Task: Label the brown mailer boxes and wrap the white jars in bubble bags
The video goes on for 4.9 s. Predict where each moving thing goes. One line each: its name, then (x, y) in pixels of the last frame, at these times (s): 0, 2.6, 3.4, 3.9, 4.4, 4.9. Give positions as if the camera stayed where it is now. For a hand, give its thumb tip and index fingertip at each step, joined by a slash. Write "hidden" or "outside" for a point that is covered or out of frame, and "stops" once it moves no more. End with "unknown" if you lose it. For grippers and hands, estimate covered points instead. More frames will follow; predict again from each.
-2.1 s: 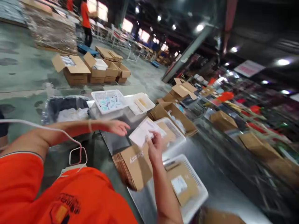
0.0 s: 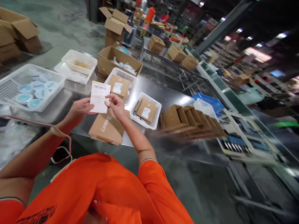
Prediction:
strip of white and pink shipping labels: (100, 98) hidden hidden (36, 86) (39, 70) (50, 82)
left hand: (98, 106)/(97, 101) (66, 118)/(64, 116) unknown

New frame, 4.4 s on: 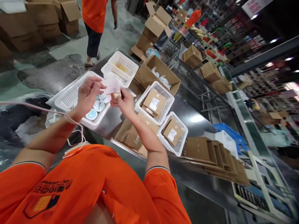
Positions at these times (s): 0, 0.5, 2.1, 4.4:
strip of white and pink shipping labels: (111, 85) (115, 97) (95, 118) hidden
left hand: (102, 82)/(100, 83) (116, 102)/(111, 98) (93, 113)/(96, 110) unknown
right hand: (111, 91)/(112, 89) (119, 92)/(119, 93) (132, 50)/(134, 48) unknown

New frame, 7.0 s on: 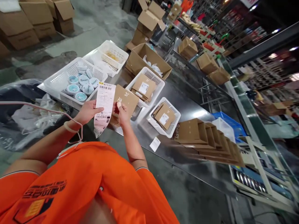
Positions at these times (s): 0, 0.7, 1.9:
strip of white and pink shipping labels: (104, 106) (94, 99) (91, 96)
left hand: (109, 110)/(107, 104) (94, 106)/(96, 103) (94, 100)/(92, 99)
right hand: (117, 98)/(113, 105) (98, 76)/(105, 84) (142, 94)/(140, 97)

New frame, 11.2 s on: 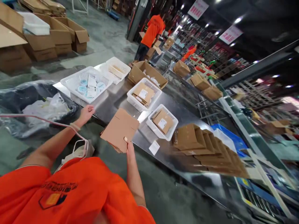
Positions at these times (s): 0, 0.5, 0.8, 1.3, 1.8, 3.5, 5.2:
strip of white and pink shipping labels: (92, 86) (93, 84) (99, 85) (106, 113) (105, 113) (98, 125) (89, 118)
stack of plain flat brown mailer boxes: (120, 129) (120, 118) (120, 114) stops
single flat brown mailer box: hidden hidden hidden hidden hidden (121, 113) (91, 82)
left hand: (99, 108)/(95, 108) (95, 80)/(93, 81) (98, 88)/(95, 88) (102, 115)/(96, 116) (107, 117)/(102, 108) (98, 132)/(95, 133) (91, 118)/(90, 116)
right hand: (124, 137)/(125, 136) (123, 121)/(127, 122) (119, 109)/(120, 111) (110, 102)/(112, 106) (108, 108)/(111, 110) (125, 115)/(127, 111) (95, 114)/(98, 110)

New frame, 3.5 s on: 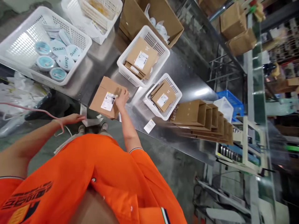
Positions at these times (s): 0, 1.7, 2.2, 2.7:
strip of white and pink shipping labels: (84, 114) (63, 114) (77, 121) (83, 118)
single flat brown mailer box: (108, 97) (40, 59) stops
left hand: (87, 121)/(83, 121) (68, 112)/(67, 107) unknown
right hand: (116, 96)/(118, 89) (73, 104)/(77, 97) (80, 116)/(83, 112) (88, 114)/(87, 112)

